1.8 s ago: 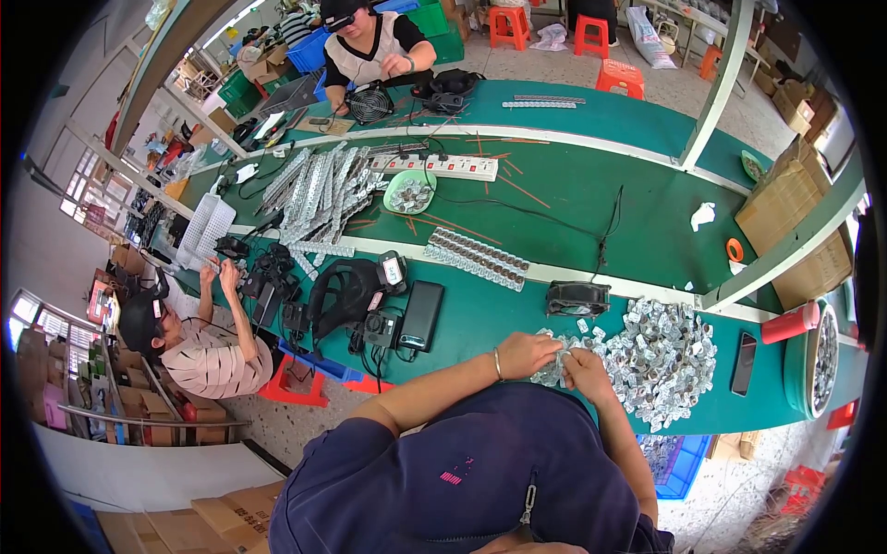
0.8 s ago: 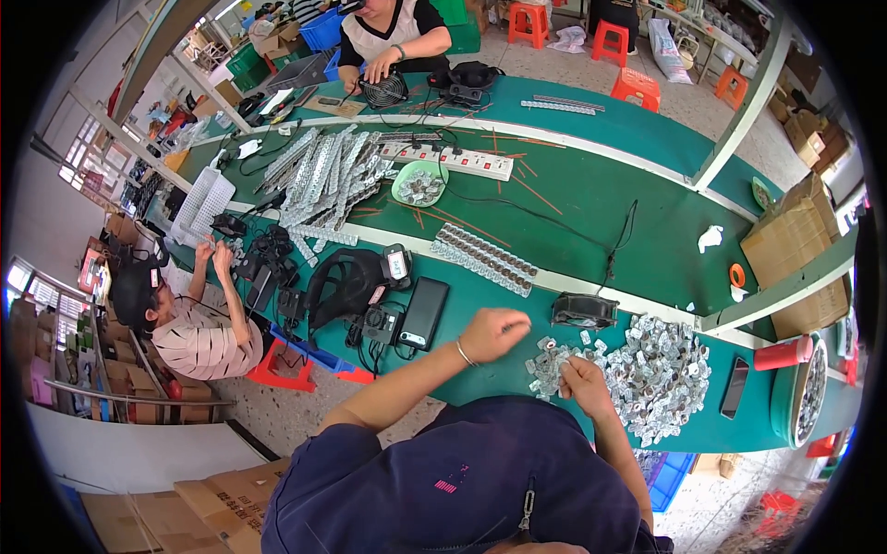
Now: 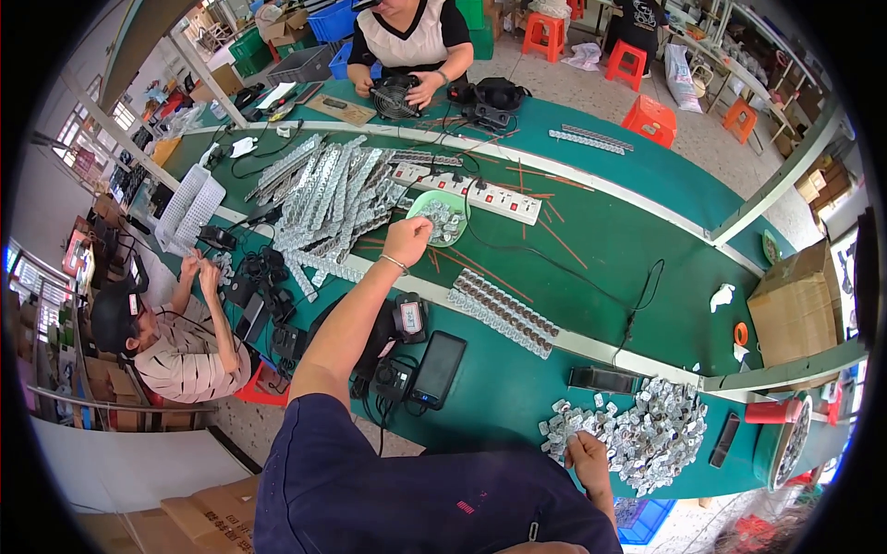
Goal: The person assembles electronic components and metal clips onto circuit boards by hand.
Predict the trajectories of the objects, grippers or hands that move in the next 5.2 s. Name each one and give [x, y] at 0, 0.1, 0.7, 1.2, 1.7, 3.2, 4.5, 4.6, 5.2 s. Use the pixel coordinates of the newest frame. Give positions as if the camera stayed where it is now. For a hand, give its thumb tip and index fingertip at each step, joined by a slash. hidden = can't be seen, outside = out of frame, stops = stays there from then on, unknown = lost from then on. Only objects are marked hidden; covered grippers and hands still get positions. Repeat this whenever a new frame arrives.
left hand: [428, 229]/[428, 227] [432, 234]/[432, 232] [417, 247]/[418, 244] [415, 228]/[416, 225] [438, 255]/[437, 249] [558, 440]/[567, 425] [554, 420]/[562, 412] [556, 413]/[562, 404] [562, 418]/[564, 410]
right hand: [571, 437]/[567, 454] [569, 435]/[566, 451] [569, 440]/[568, 456] [571, 442]/[568, 457] [572, 436]/[570, 452] [573, 436]/[569, 448] [567, 419]/[564, 426] [569, 412]/[566, 419] [575, 408]/[569, 423]

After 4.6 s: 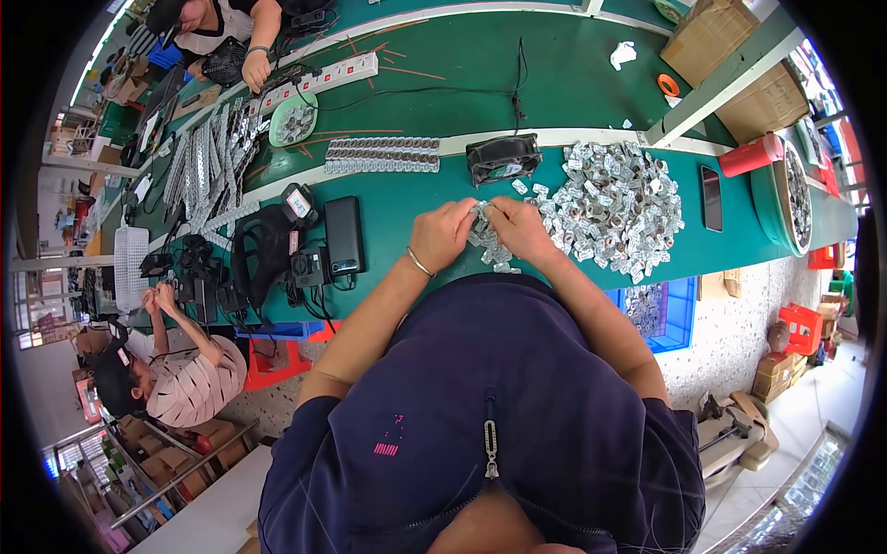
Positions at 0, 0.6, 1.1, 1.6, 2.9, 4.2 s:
left hand: [473, 217]/[473, 205] [486, 221]/[483, 212] [484, 221]/[482, 209] [486, 223]/[484, 211] [488, 238]/[488, 221] [484, 226]/[485, 210]
right hand: [487, 211]/[493, 221] [496, 206]/[500, 224] [495, 208]/[500, 224] [498, 213]/[501, 227] [504, 225]/[505, 243] [499, 212]/[498, 226]

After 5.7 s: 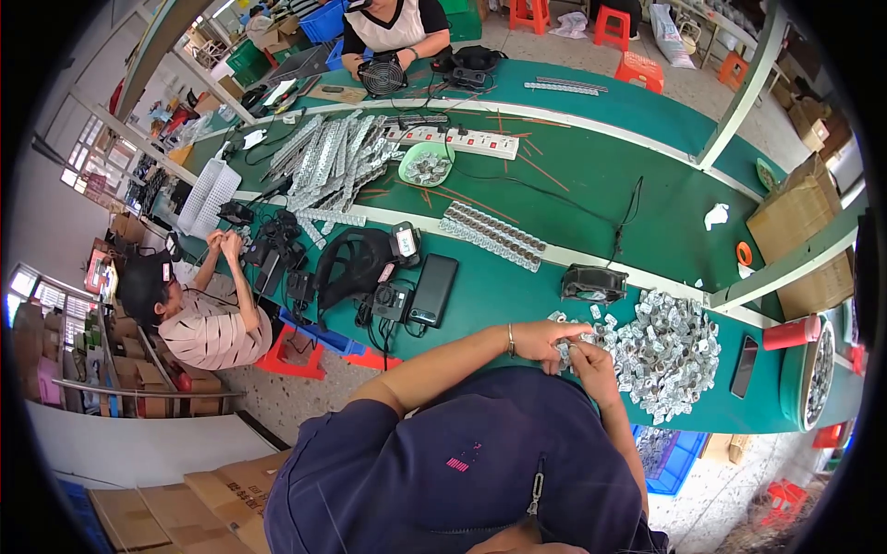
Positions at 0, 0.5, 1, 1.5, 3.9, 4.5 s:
left hand: [552, 359]/[593, 329] [564, 350]/[577, 344] [565, 363]/[549, 367] [559, 356]/[545, 362] [567, 333]/[572, 325] [553, 317]/[574, 291]
right hand: [573, 348]/[568, 357] [576, 345]/[575, 358] [574, 359]/[573, 376] [568, 352]/[569, 367] [598, 345]/[596, 357] [573, 320]/[564, 325]

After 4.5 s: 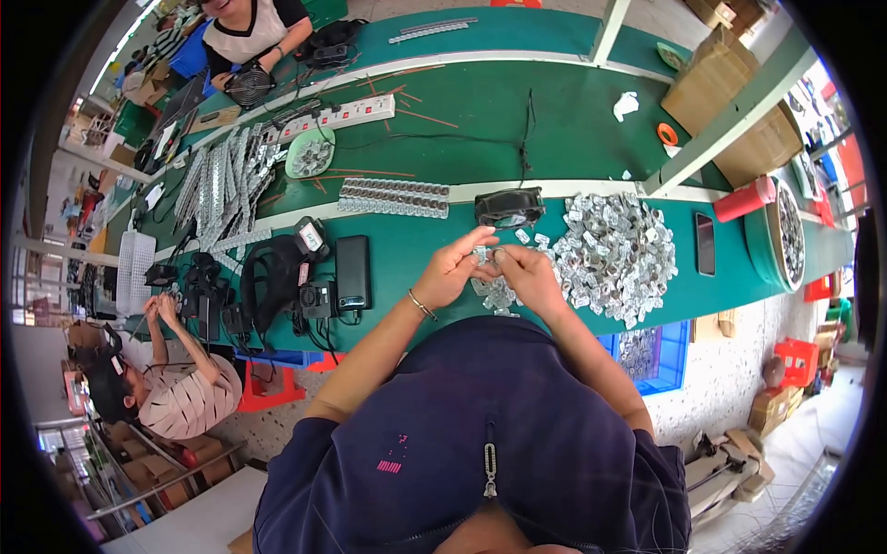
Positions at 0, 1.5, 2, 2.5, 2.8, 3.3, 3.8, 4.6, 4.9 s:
left hand: [476, 258]/[490, 225] [484, 271]/[494, 256] [490, 272]/[497, 259] [495, 271]/[497, 257] [505, 273]/[507, 264] [501, 282]/[498, 280] [473, 285]/[473, 284] [431, 245]/[431, 243] [448, 265]/[450, 265]
right hand: [499, 255]/[492, 262] [503, 269]/[505, 276] [505, 269]/[510, 277] [513, 260]/[518, 268] [518, 267]/[520, 277] [528, 264]/[527, 265] [505, 235]/[506, 231] [543, 268]/[533, 272] [523, 232]/[512, 237]

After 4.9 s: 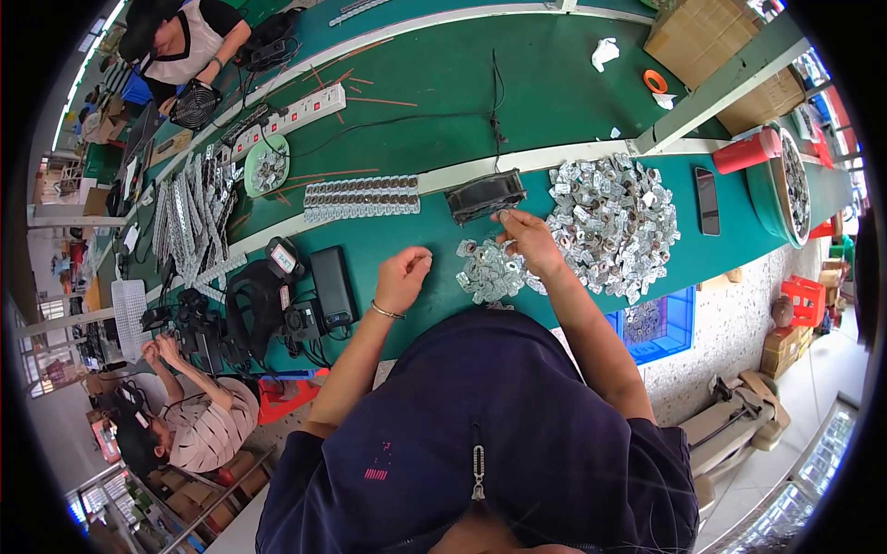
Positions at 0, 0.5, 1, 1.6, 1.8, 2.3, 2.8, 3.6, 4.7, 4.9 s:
left hand: [428, 261]/[430, 259] [414, 264]/[417, 261] [468, 247]/[478, 249] [485, 214]/[496, 219] [487, 211]/[494, 215] [521, 248]/[521, 260] [484, 215]/[492, 216] [504, 234]/[501, 218] [379, 200]/[380, 178] [390, 191]/[393, 174]
right hand: [504, 213]/[493, 219] [583, 227]/[582, 244] [525, 240]/[513, 250] [552, 280]/[539, 284] [554, 280]/[541, 285] [560, 278]/[548, 282] [560, 284]/[548, 287] [565, 282]/[552, 285] stops

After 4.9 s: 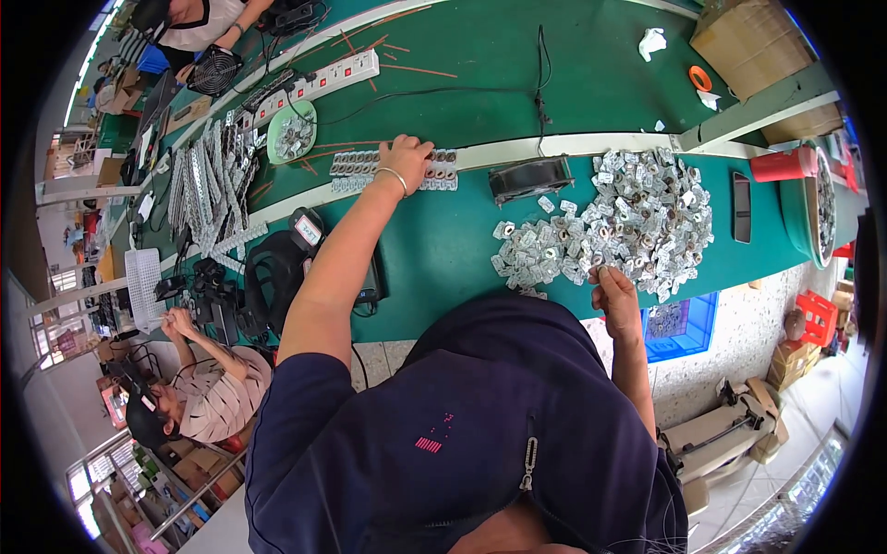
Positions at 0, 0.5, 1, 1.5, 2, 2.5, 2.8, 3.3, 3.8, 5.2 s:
long silver circuit board strip: [395, 157] [386, 160] [458, 263] [447, 280] [467, 287] [457, 291] [459, 286] [464, 268] [457, 269] [477, 268]
left hand: [424, 163]/[428, 146] [428, 151]/[440, 131] [506, 278]/[520, 251] [507, 289]/[523, 265] [534, 290]/[540, 262] [524, 281]/[511, 279] [525, 282]/[512, 290] [518, 254]/[524, 236] [511, 251]/[518, 235] [542, 268]/[557, 213]
right hand: [602, 269]/[590, 271] [601, 270]/[587, 274] [551, 251]/[541, 260] [543, 275]/[542, 290] [552, 275]/[557, 291] [539, 279]/[546, 296] [537, 271]/[546, 289] [541, 250]/[545, 266] [532, 247]/[537, 260] [542, 252]/[542, 257]

